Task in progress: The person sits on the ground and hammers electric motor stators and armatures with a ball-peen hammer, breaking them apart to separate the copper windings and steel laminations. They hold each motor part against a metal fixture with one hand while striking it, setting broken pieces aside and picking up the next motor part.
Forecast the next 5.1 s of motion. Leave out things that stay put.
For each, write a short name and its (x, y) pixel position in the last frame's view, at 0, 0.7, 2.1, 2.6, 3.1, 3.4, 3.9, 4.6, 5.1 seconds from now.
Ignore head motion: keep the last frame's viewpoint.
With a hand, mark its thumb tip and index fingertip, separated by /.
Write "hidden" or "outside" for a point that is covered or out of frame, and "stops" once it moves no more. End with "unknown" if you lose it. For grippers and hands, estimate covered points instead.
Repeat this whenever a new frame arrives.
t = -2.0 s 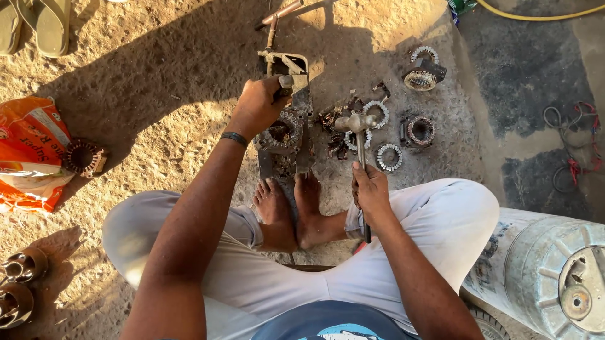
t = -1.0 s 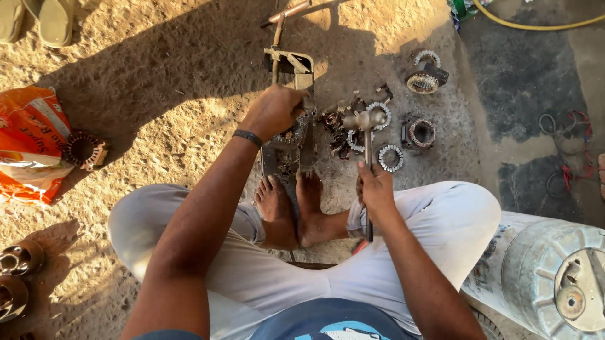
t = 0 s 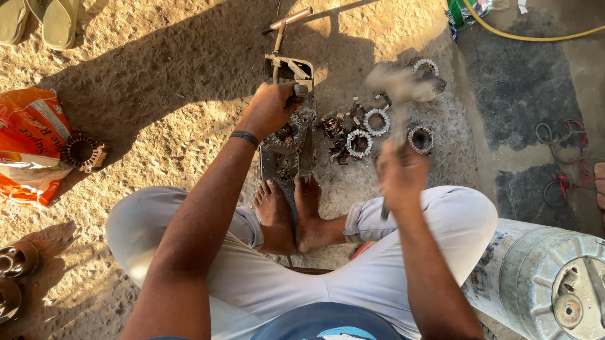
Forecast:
ball-peen hammer: (399, 123) (365, 158) (360, 157) (359, 154) (364, 150) (398, 125) (346, 152) (339, 183) (344, 182)
thick steel chisel: (299, 93) (289, 82) (297, 97) (293, 91) (297, 93) (301, 99) (298, 99) (252, 104) (276, 111)
left hand: (302, 102)/(300, 96) (297, 95)/(289, 89) (299, 103)/(295, 98) (296, 101)/(292, 97) (297, 106)/(292, 100) (299, 110)/(296, 104) (296, 105)/(297, 102) (270, 109)/(257, 107) (280, 124)/(270, 118)
right hand: (385, 144)/(385, 159) (357, 171)/(358, 186) (353, 172)/(356, 185) (352, 168)/(355, 183) (356, 167)/(359, 182) (391, 145)/(385, 161) (340, 169)/(346, 182) (331, 171)/(335, 183) (334, 171)/(340, 184)

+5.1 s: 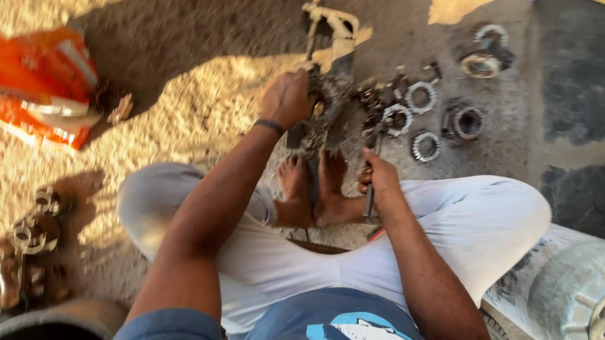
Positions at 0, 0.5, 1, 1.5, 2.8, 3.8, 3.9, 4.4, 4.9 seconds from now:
ball-peen hammer: (374, 162) (370, 154) (366, 157) (359, 154) (377, 159) (389, 145) (388, 144) (387, 152) (382, 149)
thick steel chisel: (310, 76) (306, 83) (310, 78) (210, 123) (244, 161) hidden hidden hidden hidden
thin steel punch: hidden hidden hidden (251, 138) (246, 80) (332, 119) (334, 118) (321, 101) (327, 105)
left hand: (312, 90)/(303, 83) (307, 87)/(300, 87) (308, 86)/(301, 77) (233, 125)/(227, 127) (239, 51)/(241, 45) (333, 122)/(335, 117) (334, 122)/(336, 116) (326, 108)/(330, 105) (328, 113)/(332, 106)
right hand: (365, 149)/(370, 163) (361, 150)/(364, 163) (357, 151)/(361, 163) (356, 146)/(354, 156) (370, 153)/(370, 164) (379, 166)/(372, 179) (380, 174)/(370, 185) (382, 176)/(373, 188) (380, 171)/(370, 185)

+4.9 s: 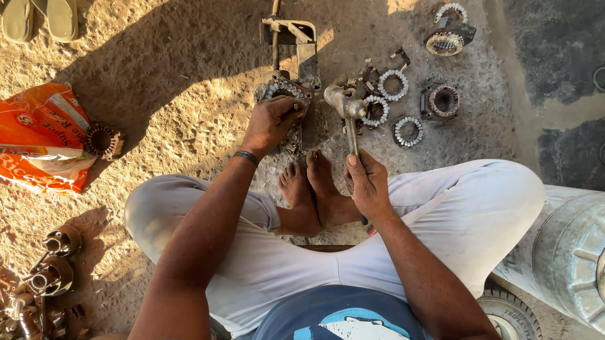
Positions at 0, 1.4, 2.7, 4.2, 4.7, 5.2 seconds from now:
ball-peen hammer: (352, 137) (353, 134) (326, 136) (328, 134) (339, 133) (354, 127)
thin steel punch: (296, 107) (299, 98) (299, 103) (298, 102) (307, 99) (289, 75)
left hand: (299, 114)/(301, 107) (304, 106)/(306, 102) (305, 113)/(305, 110) (305, 108)/(306, 105) (307, 105)/(307, 103) (299, 82)/(299, 85)
right hand: (353, 158)/(348, 173) (353, 150)/(350, 169) (330, 155)/(334, 166) (331, 152)/(334, 167) (339, 149)/(341, 166) (353, 144)/(348, 162)

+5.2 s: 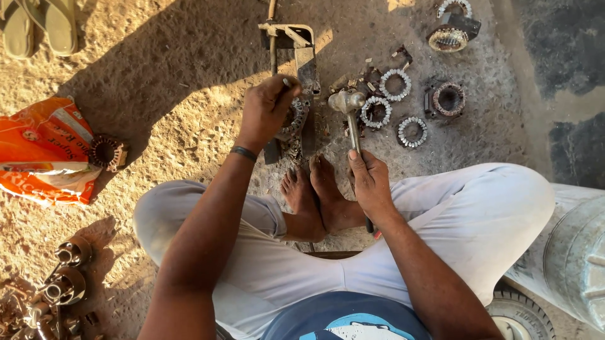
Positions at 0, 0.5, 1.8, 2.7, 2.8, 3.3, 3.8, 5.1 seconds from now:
ball-peen hammer: (354, 135) (351, 138) (345, 139) (334, 136) (342, 136) (341, 136) (343, 137) (352, 132)
thin steel punch: (286, 84) (306, 107) (303, 105) (302, 103) (304, 104) (296, 91) (304, 106) (307, 109)
left hand: (296, 91)/(297, 94) (308, 112)/(304, 110) (305, 105)/(302, 103) (305, 106)/(305, 104) (304, 108)/(304, 106) (296, 97)/(298, 95) (306, 109)/(304, 106) (308, 114)/(307, 109)
right hand: (353, 152)/(349, 171) (350, 157)/(348, 173) (345, 158)/(344, 174) (337, 156)/(340, 171) (341, 156)/(342, 171) (341, 158)/(341, 174) (340, 156)/(340, 170) (350, 149)/(348, 167)

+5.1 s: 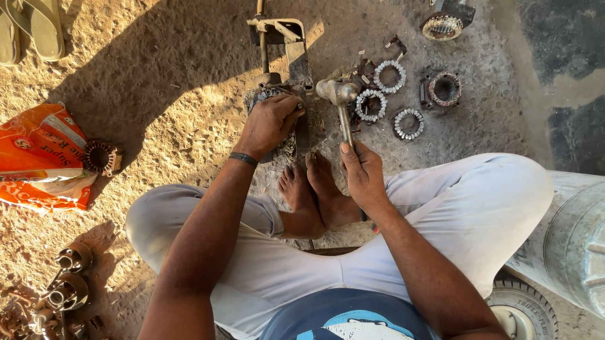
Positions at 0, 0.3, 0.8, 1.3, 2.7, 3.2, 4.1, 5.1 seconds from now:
ball-peen hammer: (345, 127) (345, 137) (335, 147) (331, 136) (336, 139) (350, 131) (339, 146) (348, 136)
left hand: (300, 111)/(299, 106) (302, 117)/(302, 109) (299, 114)/(297, 111) (299, 109)/(296, 106) (301, 116)/(297, 116) (301, 113)/(302, 108) (304, 121)/(301, 119) (305, 113)/(304, 111)
right hand: (344, 146)/(343, 164) (344, 160)/(343, 173) (329, 162)/(329, 172) (332, 152)/(334, 165) (336, 158)/(336, 171) (348, 151)/(348, 169) (337, 165)/(337, 179) (346, 155)/(345, 173)

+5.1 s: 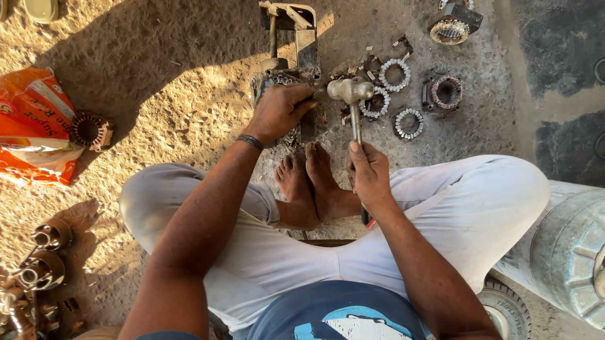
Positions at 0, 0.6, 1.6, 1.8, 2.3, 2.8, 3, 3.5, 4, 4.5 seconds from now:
ball-peen hammer: (356, 127) (350, 128) (360, 126) (353, 127) (358, 125) (353, 129) (352, 129) (333, 137) (338, 140) (347, 131)
thin steel punch: (311, 98) (305, 104) (309, 110) (307, 92) (299, 97) (300, 104) (298, 105) (296, 108) (301, 110) (301, 107)
left hand: (314, 100)/(312, 99) (308, 110)/(312, 106) (309, 113)/(312, 109) (313, 101)/(314, 98) (303, 102)/(303, 100) (304, 110)/(306, 106) (304, 112)/(306, 107) (303, 115)/(305, 112) (308, 115)/(310, 111) (303, 114)/(305, 107)
right hand: (354, 146)/(349, 164) (348, 147)/(346, 164) (357, 147)/(353, 167) (352, 146)/(348, 165) (355, 144)/(350, 164) (351, 149)/(347, 166) (350, 149)/(347, 166) (338, 158)/(336, 172) (339, 157)/(338, 170) (347, 153)/(344, 168)

